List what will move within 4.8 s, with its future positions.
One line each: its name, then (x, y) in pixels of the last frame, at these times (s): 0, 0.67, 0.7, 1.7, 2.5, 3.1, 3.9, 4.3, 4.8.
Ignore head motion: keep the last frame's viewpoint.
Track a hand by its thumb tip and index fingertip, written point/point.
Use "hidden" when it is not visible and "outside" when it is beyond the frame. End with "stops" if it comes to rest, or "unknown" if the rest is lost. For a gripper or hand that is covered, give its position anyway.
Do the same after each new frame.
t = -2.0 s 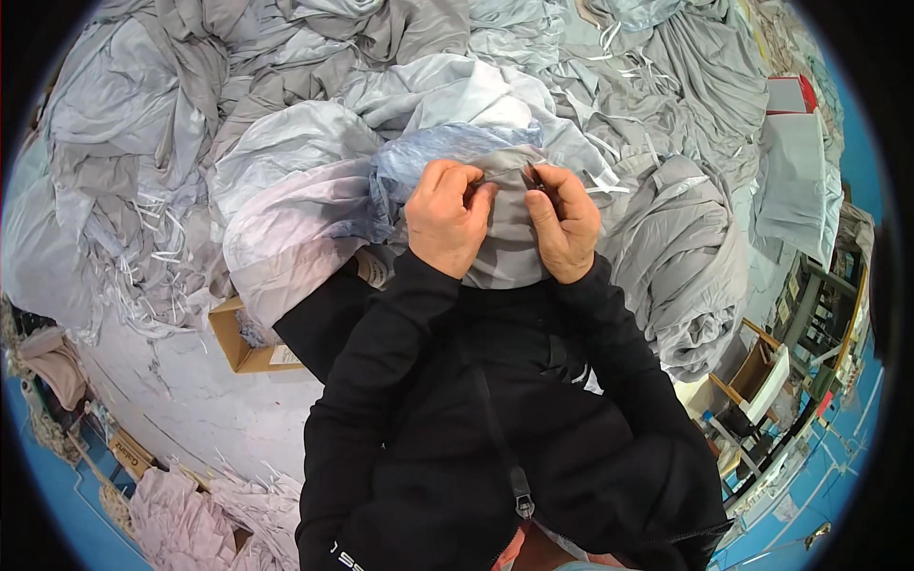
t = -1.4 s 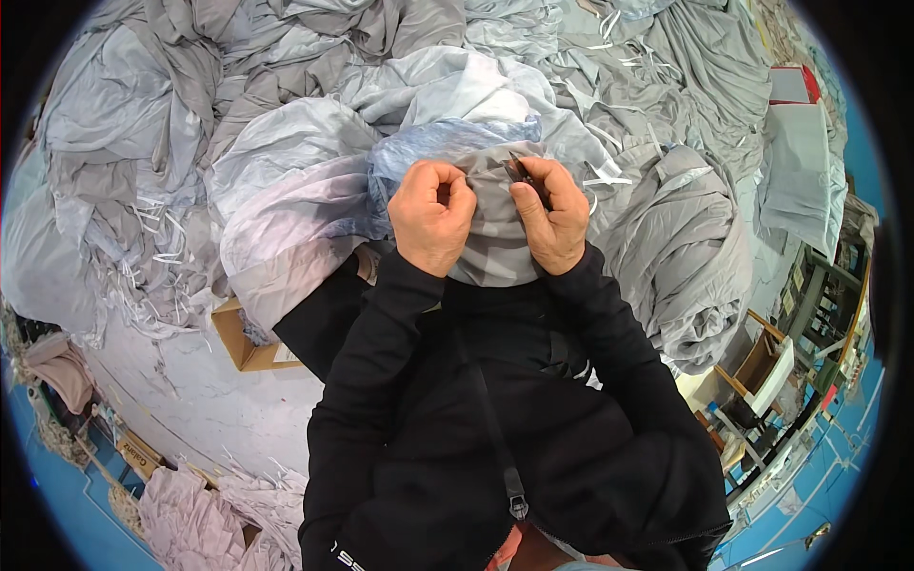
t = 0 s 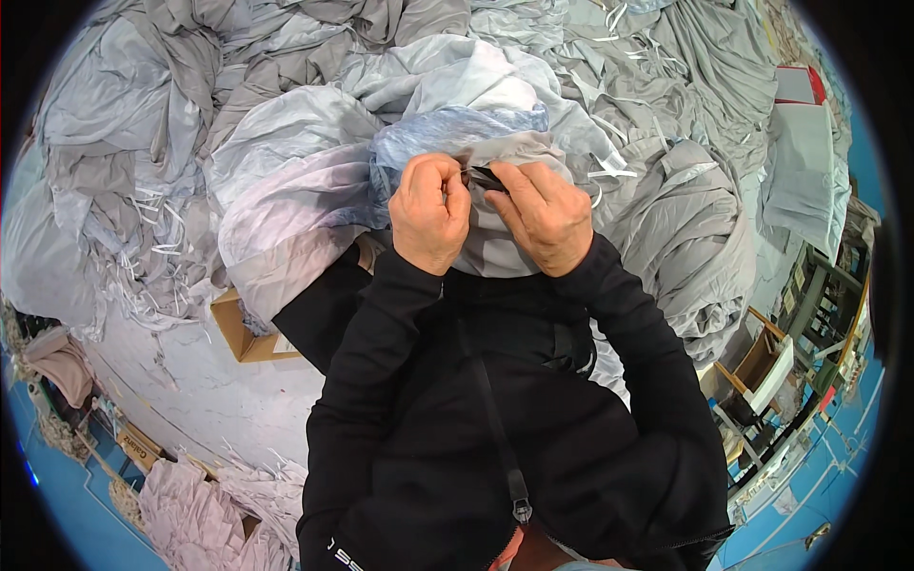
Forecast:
black thread snips: (487, 178) (482, 175) (482, 175) (587, 152) (523, 169) (558, 179) (565, 173) (516, 186) (549, 184)
gray, blue and pink bedding cover: (414, 157) (414, 155) (413, 156) (430, 146) (428, 146) (417, 150) stops
left hand: (453, 174)/(452, 172) (457, 174)/(455, 174) (455, 175)/(453, 175) (463, 173)/(448, 153) (472, 167)/(472, 177) (476, 174)/(485, 175) (481, 177)/(490, 176) (481, 178)/(487, 182) (477, 175)/(483, 184)
right hand: (496, 196)/(497, 167) (497, 190)/(494, 167) (497, 190)/(494, 167) (571, 141)/(573, 125) (500, 173)/(510, 152) (529, 170)/(534, 165) (538, 165)/(543, 167) (492, 199)/(510, 183) (525, 180)/(534, 179)

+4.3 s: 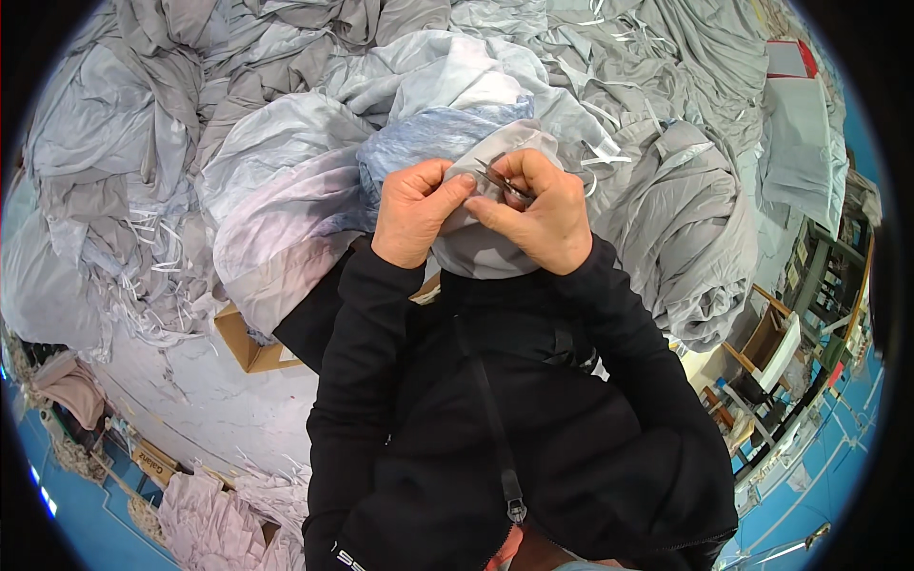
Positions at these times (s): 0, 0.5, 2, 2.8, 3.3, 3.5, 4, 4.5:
black thread snips: (506, 184) (539, 179) (526, 186) (503, 184) (550, 179) (542, 182) (501, 190) (497, 193)
right hand: (481, 200)/(499, 181) (515, 177)/(523, 175) (500, 183)/(510, 178) (480, 191)/(491, 182) (519, 172)/(529, 174) (514, 185)/(525, 169) (499, 204)/(504, 173) (495, 206)/(498, 173)

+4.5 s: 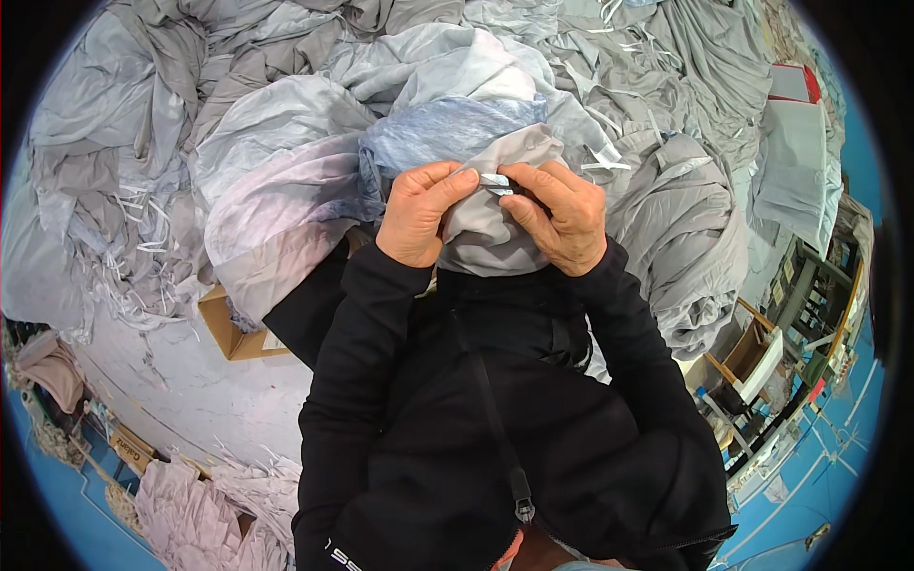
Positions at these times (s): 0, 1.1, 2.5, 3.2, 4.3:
black thread snips: (507, 187) (576, 101) (581, 157) (554, 139) (636, 90)
gray, blue and pink bedding cover: (404, 147) (456, 146) (437, 155) (451, 147) (433, 143)
left hand: (470, 172)/(484, 175) (451, 165)/(451, 167) (426, 166)/(427, 168) (442, 184)/(443, 175) (324, 164)/(321, 167)
right hand: (504, 200)/(509, 167) (577, 110)/(556, 104) (550, 152)/(553, 152) (540, 147)/(534, 130) (614, 85)/(618, 91)

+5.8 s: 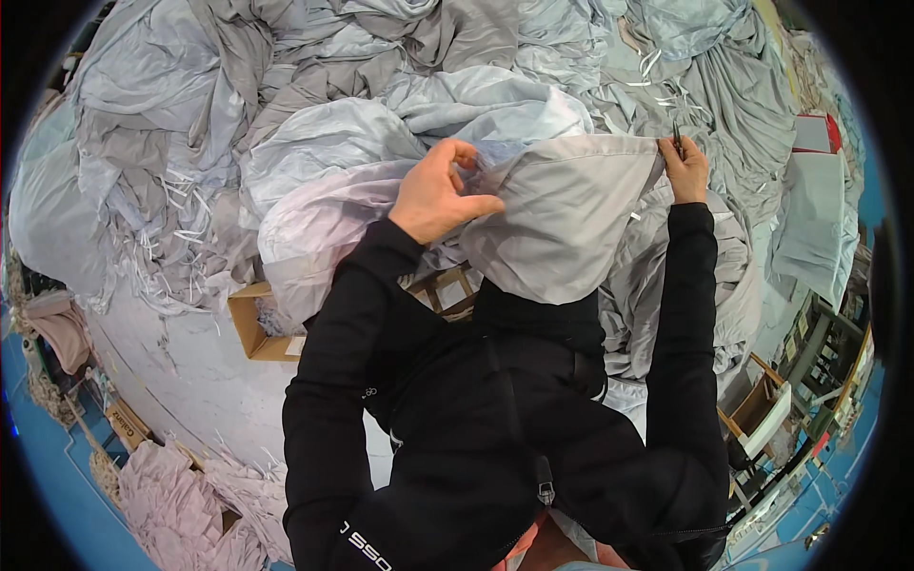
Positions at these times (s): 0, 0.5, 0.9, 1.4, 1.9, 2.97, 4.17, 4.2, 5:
black thread snips: (678, 144) (689, 143) (536, 209) (526, 209) (568, 179) (504, 233) (619, 160) (627, 156) (634, 149)
gray, blue and pink bedding cover: (464, 174) (477, 173) (461, 170) (457, 176) (457, 176) (439, 183) (417, 201) (417, 201) (438, 187)
left hand: (487, 199)/(475, 162) (481, 174)/(481, 185) (475, 183)/(479, 192) (484, 195)/(489, 202) (486, 195)/(487, 206) (437, 196)/(434, 204) (225, 340)/(225, 344) (229, 348)/(226, 352) (453, 193)/(451, 183)
right hand: (661, 138)/(663, 147) (672, 135)/(674, 139) (510, 209)/(516, 197) (498, 214)/(505, 209) (540, 194)/(542, 203) (508, 211)/(475, 238) (614, 169)/(590, 160) (614, 164)/(598, 151) (616, 142)/(619, 137)

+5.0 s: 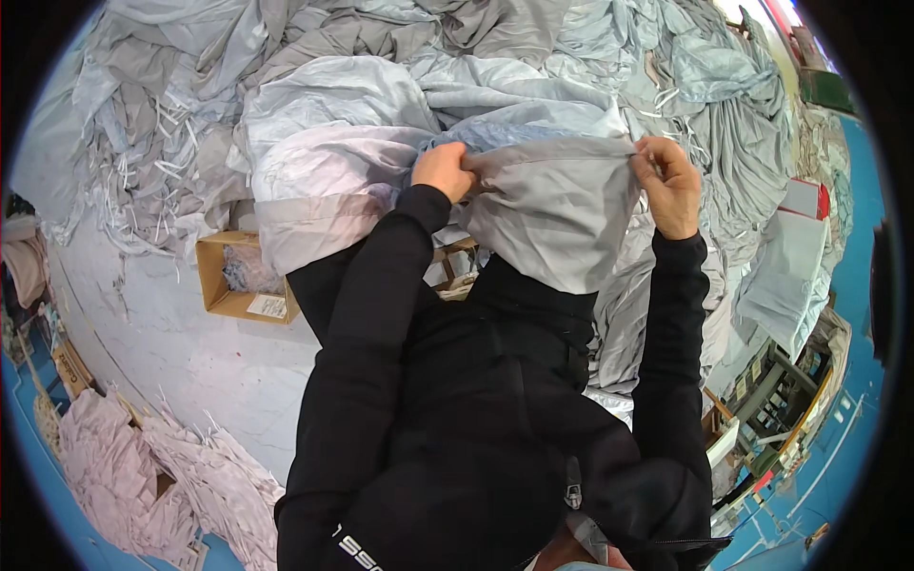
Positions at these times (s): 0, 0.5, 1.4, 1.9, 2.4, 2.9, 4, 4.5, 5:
black thread snips: (656, 166) (662, 222) (550, 227) (619, 230) (673, 225) (697, 174) (685, 235) (678, 228) (664, 235)
gray, blue and pink bedding cover: (454, 160) (466, 170) (459, 173) (467, 175) (472, 173) (483, 167) (488, 163) (474, 166) (493, 166)
left hand: (466, 170)/(464, 160) (446, 214)/(450, 217) (433, 219)/(447, 204) (395, 228)/(407, 212) (394, 187)/(394, 178) (400, 174)/(395, 185) (358, 196)/(368, 195) (362, 196)/(371, 191) (299, 143)/(286, 134)
right hand: (641, 156)/(644, 152) (645, 223)/(653, 203) (554, 230)/(549, 204) (616, 231)/(616, 204) (659, 204)/(660, 196) (668, 174)/(674, 161) (677, 222)/(679, 223) (668, 220)/(672, 212) (660, 218)/(670, 207)

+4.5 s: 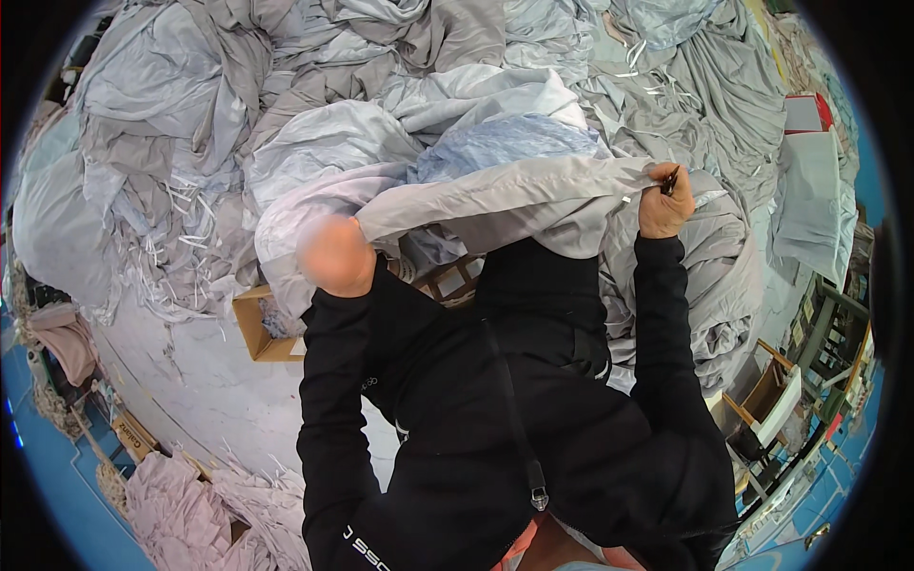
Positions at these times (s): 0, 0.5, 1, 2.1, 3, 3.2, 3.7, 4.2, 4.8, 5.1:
black thread snips: (670, 181) (645, 193) (546, 224) (612, 139) (691, 97) (739, 66) (586, 143) (543, 145) stops
gray, blue and pink bedding cover: (446, 178) (461, 174) (475, 193) (437, 174) (453, 169) (451, 170) (445, 168) stops
left hand: (351, 231)/(355, 225) (288, 199)/(275, 194) (413, 210)/(423, 218) (510, 168)/(501, 142) (554, 153)/(535, 119) (554, 150)/(536, 122) (524, 119)/(525, 130) (515, 125)/(516, 137) stops
right hand: (658, 177)/(657, 167) (638, 176)/(640, 161) (540, 225)/(547, 205) (588, 135)/(593, 124) (656, 93)/(649, 113) (698, 58)/(688, 83) (582, 153)/(570, 151) (552, 163)/(556, 140) (550, 158)/(551, 136) (549, 156)/(551, 136)

